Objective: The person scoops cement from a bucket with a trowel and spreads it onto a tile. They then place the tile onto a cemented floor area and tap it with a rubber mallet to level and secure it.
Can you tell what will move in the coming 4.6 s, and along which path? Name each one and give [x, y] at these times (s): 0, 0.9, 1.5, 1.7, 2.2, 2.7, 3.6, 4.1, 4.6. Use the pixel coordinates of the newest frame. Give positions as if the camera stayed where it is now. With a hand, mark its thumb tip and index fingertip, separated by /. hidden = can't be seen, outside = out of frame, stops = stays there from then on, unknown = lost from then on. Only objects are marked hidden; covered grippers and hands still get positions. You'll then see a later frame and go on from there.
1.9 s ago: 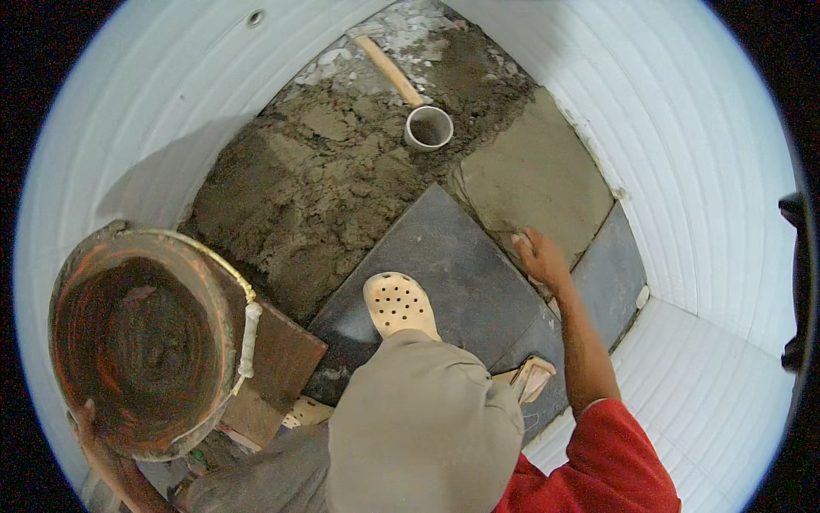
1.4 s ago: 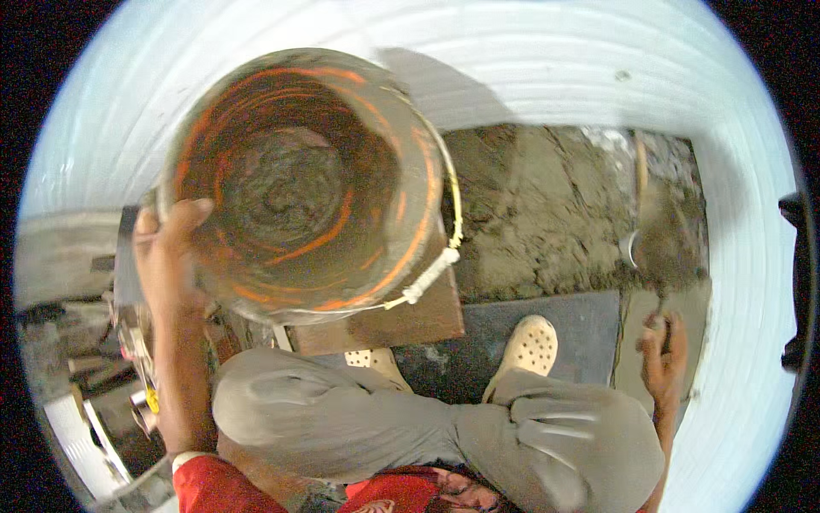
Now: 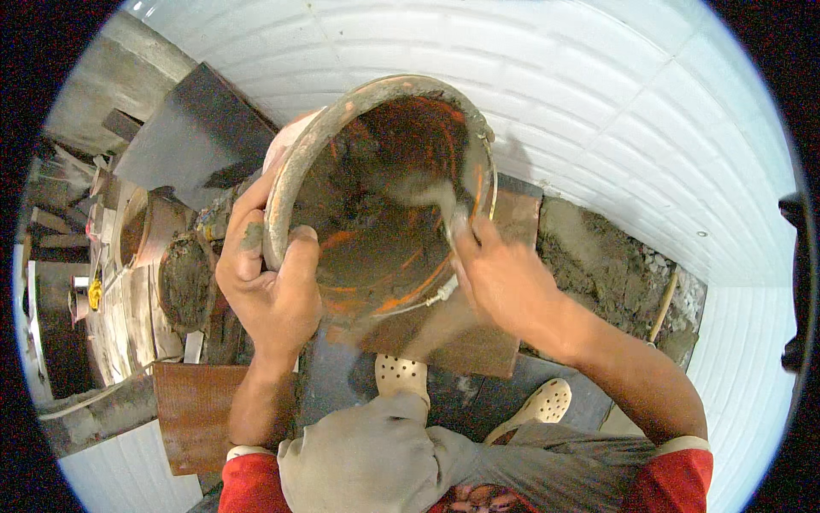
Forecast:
cement-stained orange bucket: [378, 199] [289, 227] [240, 180] [249, 184] [255, 203] [256, 214] stops
trowel with wooden handle: [429, 195] [337, 267] [468, 253] [481, 245] [484, 261] [446, 251] [401, 322] [460, 271] [423, 216]
left hand: [299, 233]/[293, 180] [201, 234]/[202, 226] [180, 213]/[182, 206] [192, 213]/[193, 205] [204, 240]/[210, 238] [221, 275]/[236, 277] [336, 338]/[341, 333] stops
right hand: [476, 265]/[471, 231] [422, 278]/[385, 302] [498, 313]/[500, 292] [521, 281]/[520, 267] [520, 280]/[524, 265] [480, 265]/[494, 273] [427, 335]/[438, 328] [483, 297]/[496, 314] [450, 227]/[467, 239]

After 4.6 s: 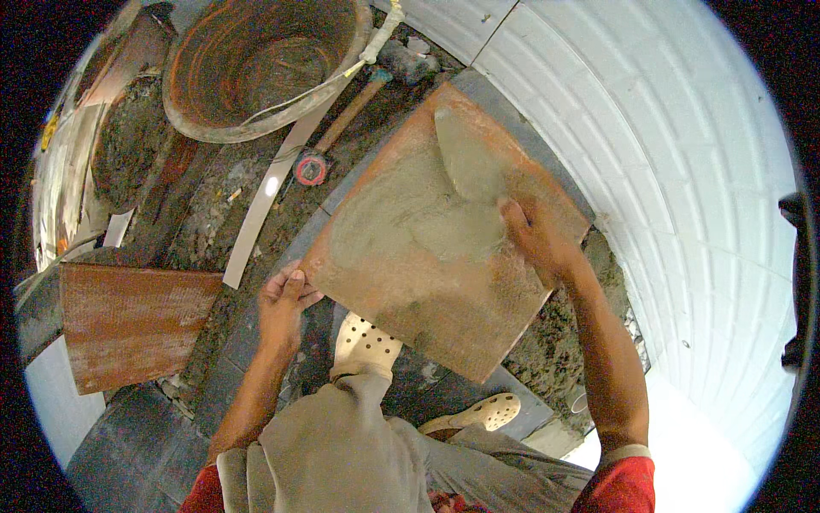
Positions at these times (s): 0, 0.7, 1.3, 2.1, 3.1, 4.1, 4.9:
trowel with wooden handle: [477, 173] [476, 167] [468, 167] [399, 285] [529, 236] [561, 223] [505, 336]
left hand: [300, 270]/[306, 264] [297, 270]/[306, 264] [300, 270]/[308, 265] [297, 268]/[309, 264] [293, 269]/[298, 264] stops
right hand: [504, 205]/[509, 225] [502, 195]/[512, 218] [499, 199]/[512, 222] [447, 315]/[455, 304] [541, 277]/[546, 281] [585, 255]/[581, 276] [545, 370]/[553, 363]

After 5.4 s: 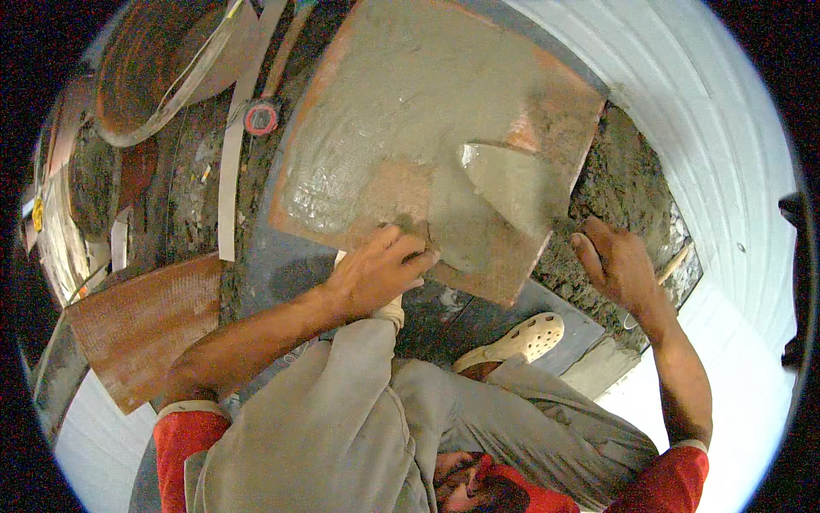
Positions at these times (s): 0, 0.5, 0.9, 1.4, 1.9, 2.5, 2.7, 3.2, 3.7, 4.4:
cement-stained orange bucket: [174, 64] [174, 64] [174, 64] [174, 64] [174, 64] [174, 64] [174, 64] [174, 64] [169, 42] hidden
trowel with wooden handle: [525, 195] [521, 201] [499, 251] [479, 166] [507, 132] [516, 215] [484, 248] [568, 133] [514, 115] outside
left hand: [417, 285]/[438, 256] [404, 286]/[427, 267] [398, 303]/[420, 290] [240, 218]/[236, 218] [243, 241]/[243, 240] [224, 232]/[231, 240] [218, 226]/[228, 250] [173, 221]/[201, 212] [121, 126]/[140, 124] [99, 112]/[82, 91]
right hand: [580, 237]/[594, 245] [572, 245]/[587, 252] [549, 272]/[552, 251] [529, 201]/[532, 192] [555, 169]/[563, 169] [571, 246]/[572, 229] [535, 275]/[536, 258] [587, 174]/[596, 178] [542, 161]/[544, 174] [258, 43]/outside

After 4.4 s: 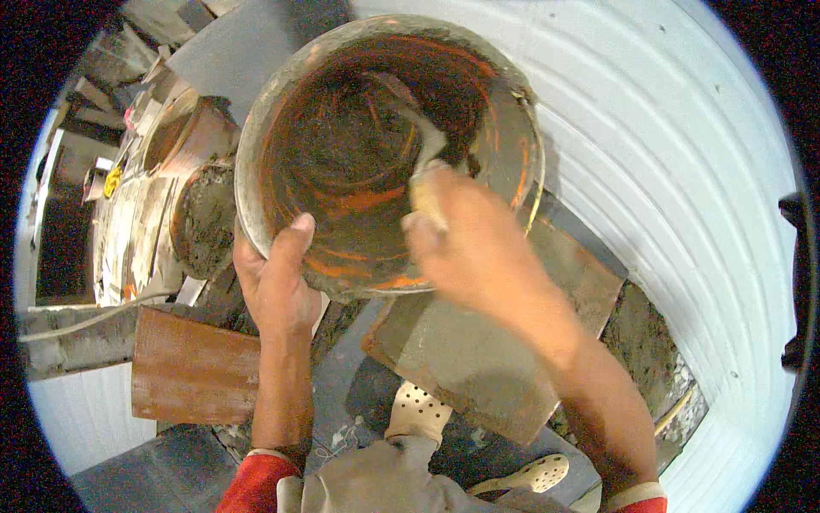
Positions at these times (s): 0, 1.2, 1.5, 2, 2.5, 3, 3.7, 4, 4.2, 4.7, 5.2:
cement-stained orange bucket: [387, 156] [411, 166] [417, 173] [433, 179] [342, 159] [322, 145] [325, 163] stops
trowel with wooden handle: [423, 141] [452, 171] [465, 172] [436, 284] [577, 344] [572, 344] [581, 348] [588, 334] [592, 317] [603, 302] [563, 421]
left hand: [301, 215]/[274, 171] [325, 231]/[286, 186] [336, 233]/[293, 176] [321, 218]/[303, 168] [264, 178]/[261, 171] [258, 178]/[248, 161] [255, 173]/[263, 168] [255, 193]/[264, 190] [254, 196]/[267, 196] [261, 212]/[276, 217] [258, 215]/[279, 221]
right hand: [419, 231]/[433, 194] [476, 257]/[483, 208] [479, 255]/[490, 221] [521, 317]/[456, 333] [569, 412]/[583, 382] [586, 392]/[592, 395] [605, 375]/[591, 397] [603, 361]/[593, 384] [607, 345]/[599, 367] [626, 326]/[620, 352] [598, 438]/[604, 437]

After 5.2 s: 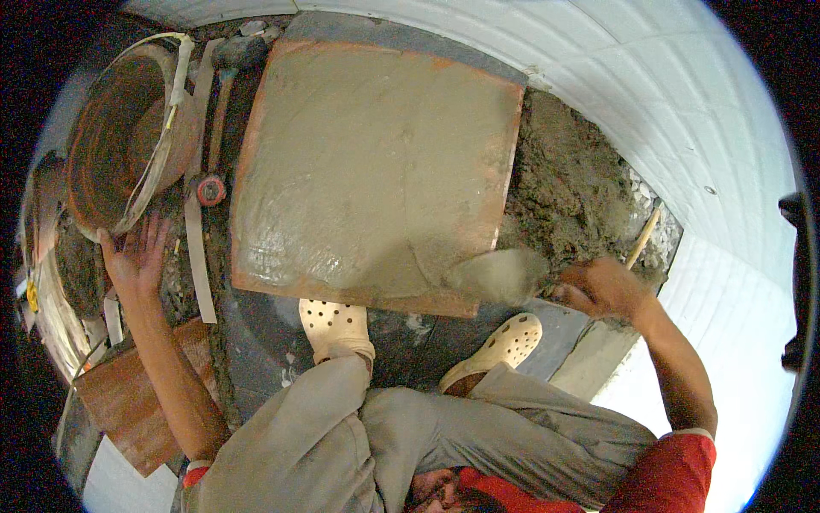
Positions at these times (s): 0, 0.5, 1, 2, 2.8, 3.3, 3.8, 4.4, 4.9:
cement-stained orange bucket: [131, 139] [131, 139] [131, 139] [131, 139] [131, 137] [122, 145] [116, 148] [125, 123] [85, 117]
trowel with wooden handle: [510, 276] [458, 207] [481, 276] [502, 250] [460, 95] [316, 102] [308, 90] [194, 112] [355, 104]
left hand: [101, 227]/[130, 214] [104, 237]/[137, 228] [136, 244]/[164, 241] [270, 360]/[279, 356] [87, 210]/[117, 203] [183, 175]/[153, 170] [97, 221]/[93, 237] [89, 201]/[80, 203] [51, 207]/[41, 209]
right hand: [561, 288]/[570, 282] [512, 222]/[523, 220] [543, 294]/[542, 279] [555, 271]/[563, 267] [501, 219]/[500, 178] [354, 206]/[358, 166] [345, 191]/[341, 142] [268, 156]/[255, 114] [397, 202]/[391, 157]

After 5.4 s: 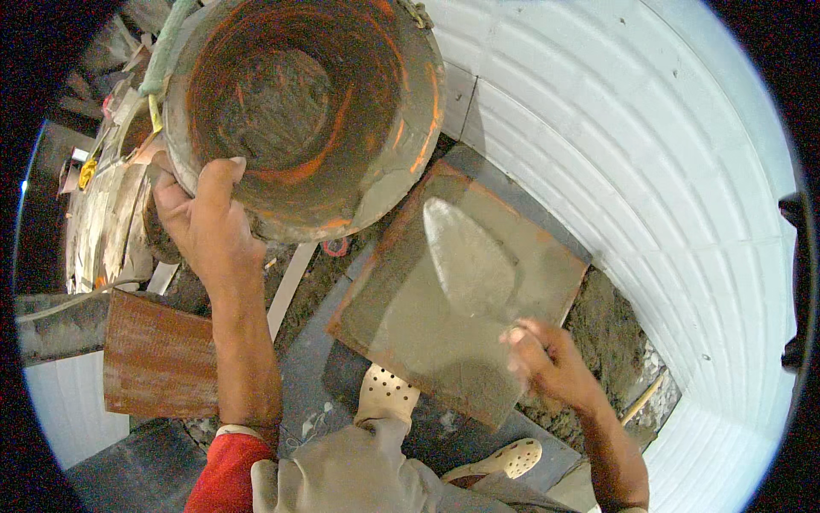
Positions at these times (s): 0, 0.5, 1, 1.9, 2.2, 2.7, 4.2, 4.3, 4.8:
cement-stained orange bucket: [302, 113] [297, 126] [342, 126] [415, 139] [420, 151] [439, 140] [404, 172] [457, 193] [525, 233]
trowel with wooden handle: [482, 280] [594, 290] [529, 230] [571, 186] [451, 248] [434, 288] [576, 510] [605, 509] [609, 275]
left hand: [233, 156]/[199, 135] [204, 174]/[193, 154] [253, 197]/[215, 156] [331, 203]/[286, 154] [315, 219]/[271, 160] [299, 170]/[271, 130] [288, 184]/[289, 153] [329, 199]/[330, 159] [439, 268]/[409, 224]
right hand: [511, 329]/[507, 342] [602, 354]/[609, 345] [572, 306]/[581, 292] [584, 264]/[595, 251] [472, 288]/[490, 298] [499, 348]/[488, 367] outside [559, 508]/[571, 508] [579, 354]/[583, 324]

